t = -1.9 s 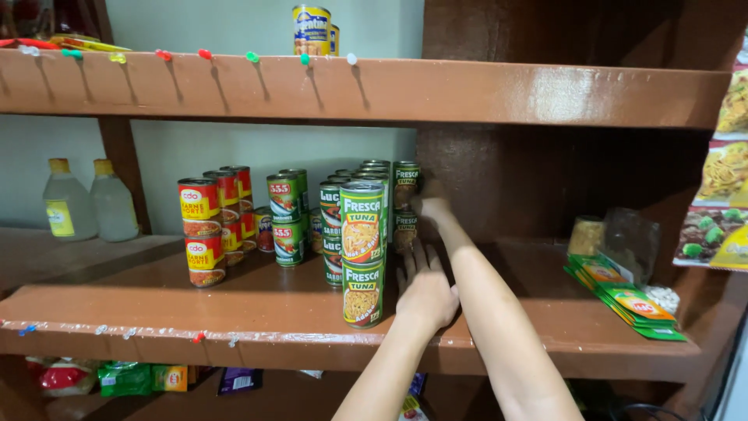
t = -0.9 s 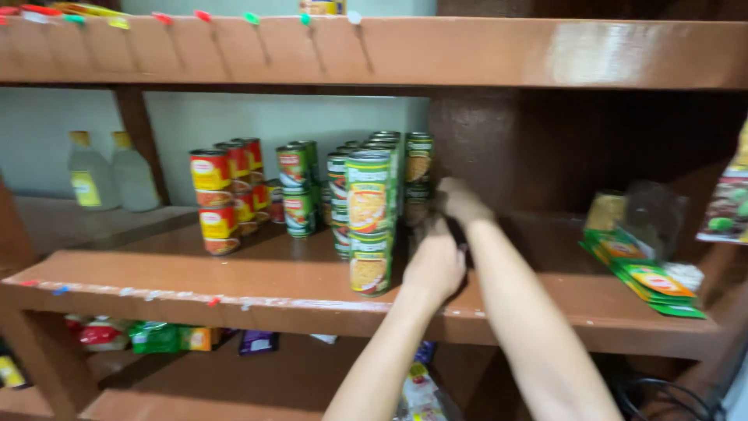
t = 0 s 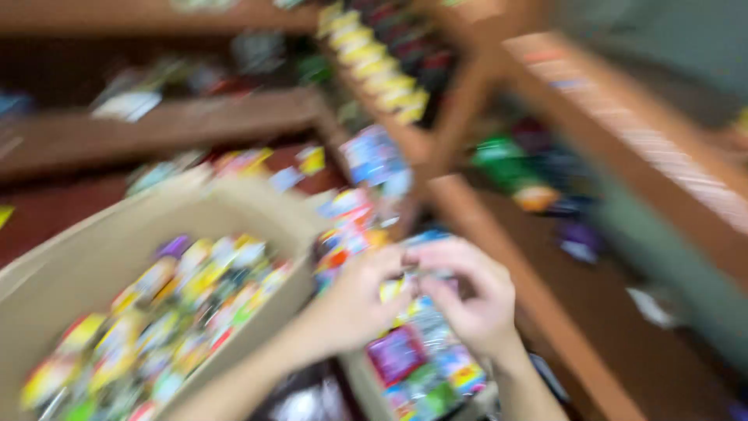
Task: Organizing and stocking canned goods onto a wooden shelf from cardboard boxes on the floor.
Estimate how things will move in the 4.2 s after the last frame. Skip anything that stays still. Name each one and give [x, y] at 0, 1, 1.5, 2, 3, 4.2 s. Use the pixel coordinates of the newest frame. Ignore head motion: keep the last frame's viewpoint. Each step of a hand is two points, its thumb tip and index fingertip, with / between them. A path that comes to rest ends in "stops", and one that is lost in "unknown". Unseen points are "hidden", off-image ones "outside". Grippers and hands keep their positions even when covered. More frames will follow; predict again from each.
green Fresca tuna can: hidden hidden hidden [214, 302] [480, 348] outside
left hand: [418, 291]/[430, 266] [167, 308]/[159, 289] [178, 321]/[173, 300] [185, 313]/[161, 287] [473, 389]/[463, 321] outside
right hand: [422, 288]/[426, 272] [235, 312]/[225, 291] [230, 310]/[225, 300] [209, 289]/[218, 261] [494, 360]/[500, 309] outside

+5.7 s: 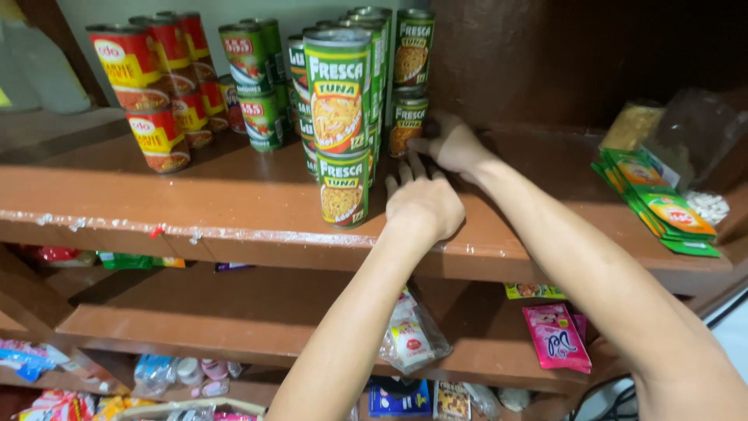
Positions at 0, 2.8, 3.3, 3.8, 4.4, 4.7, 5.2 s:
left hand: [446, 204]/[429, 180] outside outside outside outside outside outside

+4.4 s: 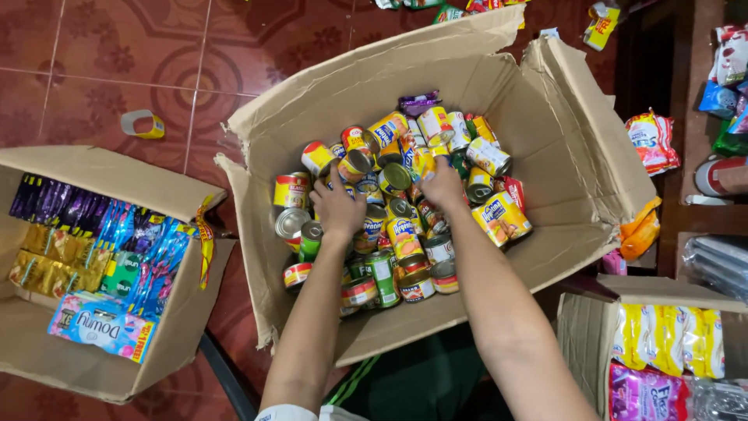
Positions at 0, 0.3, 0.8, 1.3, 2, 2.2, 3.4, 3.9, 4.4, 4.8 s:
green Fresca tuna can: [385, 278] [385, 278] [385, 278] [385, 278] [385, 278] [385, 278] [385, 278] [385, 278] [385, 278] [395, 253]
yellow can with blue lettering: hidden hidden [368, 187] [384, 174] [396, 184] [381, 178] [371, 185] [384, 194] [364, 197] [375, 203]
small yellow and red can: [424, 164] [437, 162] [441, 167] [442, 153] hidden hidden hidden hidden hidden hidden
left hand: [361, 196]/[330, 161] [364, 197]/[331, 166] [368, 203]/[326, 165] [386, 184]/[366, 170] [389, 157]/[416, 168] [376, 154]/[389, 156] [411, 261]/[424, 230] [380, 220]/[393, 174] [350, 217]/[367, 174] [362, 223]/[380, 171]
right hand: [417, 181]/[437, 159] [449, 158]/[433, 168] [437, 184]/[456, 163] [429, 182]/[436, 172] [433, 173]/[436, 167] [436, 175]/[436, 170] [451, 164]/[469, 168] [446, 197]/[461, 183] [383, 274]/[375, 245] [414, 250]/[411, 230]

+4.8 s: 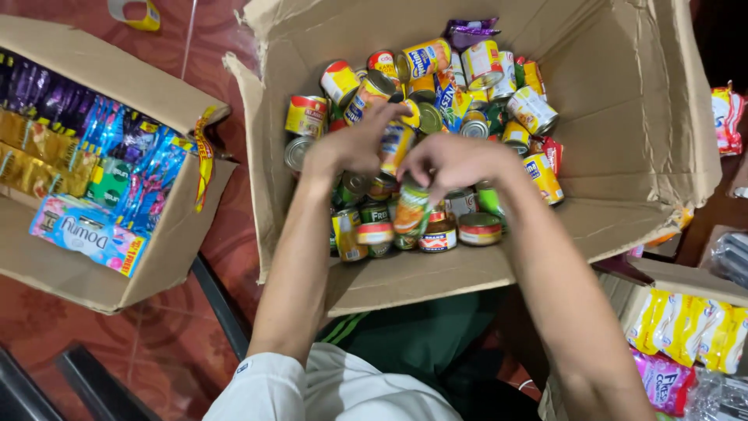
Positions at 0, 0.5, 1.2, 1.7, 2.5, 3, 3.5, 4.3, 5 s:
green Fresca tuna can: [411, 207] [528, 170] [713, 302] outside outside hidden hidden hidden hidden
yellow can with blue lettering: [395, 147] [417, 112] hidden hidden hidden hidden hidden hidden hidden
left hand: [378, 168]/[407, 111] [497, 129]/[528, 175] [722, 267]/[714, 256] outside/[737, 398] outside unknown
right hand: [433, 206]/[434, 184] [581, 188]/[590, 123] outside/[733, 307] outside outside unknown

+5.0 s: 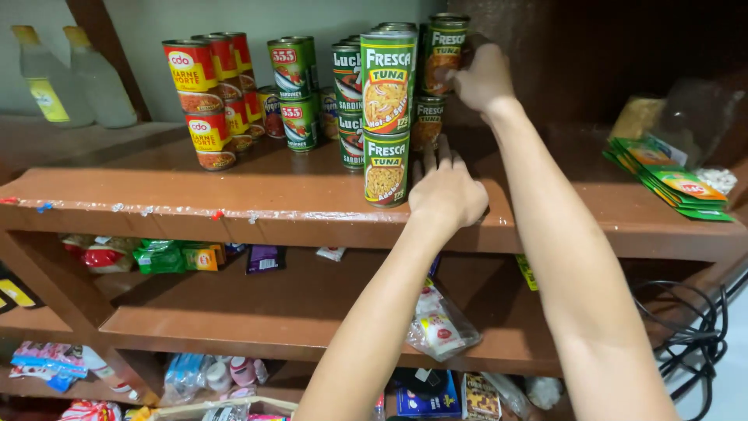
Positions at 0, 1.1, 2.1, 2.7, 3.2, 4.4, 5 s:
left hand: [472, 181]/[450, 154] [472, 162]/[435, 131] [471, 167]/[434, 135] [290, 306]/[287, 250] outside outside outside
right hand: [441, 75]/[453, 54] [434, 108]/[438, 90] [438, 113]/[437, 92] [348, 184]/[337, 184] outside outside outside

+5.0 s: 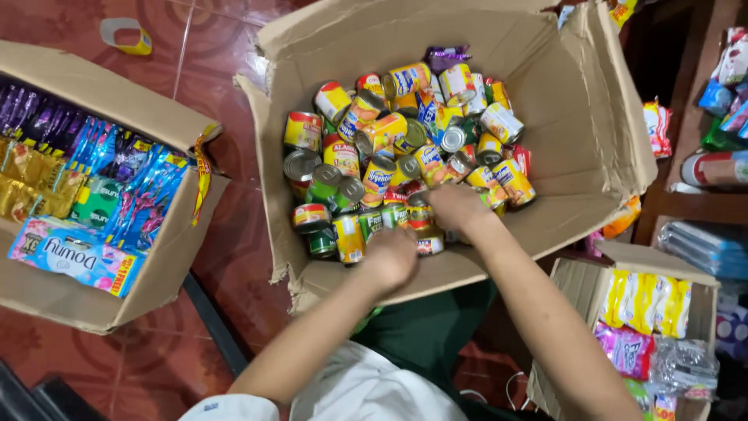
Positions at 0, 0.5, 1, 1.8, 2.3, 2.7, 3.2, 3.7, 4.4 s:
green Fresca tuna can: [370, 226] hidden hidden [419, 183] [474, 188] [518, 198] [687, 300] outside hidden
left hand: [405, 251]/[401, 233] [380, 244]/[384, 229] [386, 214]/[385, 212] [420, 209]/[411, 169] [470, 174]/[472, 141] [518, 184]/[514, 136] [699, 277]/[717, 247] outside unknown
right hand: [443, 213]/[429, 204] [423, 229]/[393, 208] [420, 227]/[412, 222] [419, 198]/[414, 171] [484, 194]/[493, 163] [525, 200]/[538, 170] [665, 304]/[702, 264] outside unknown

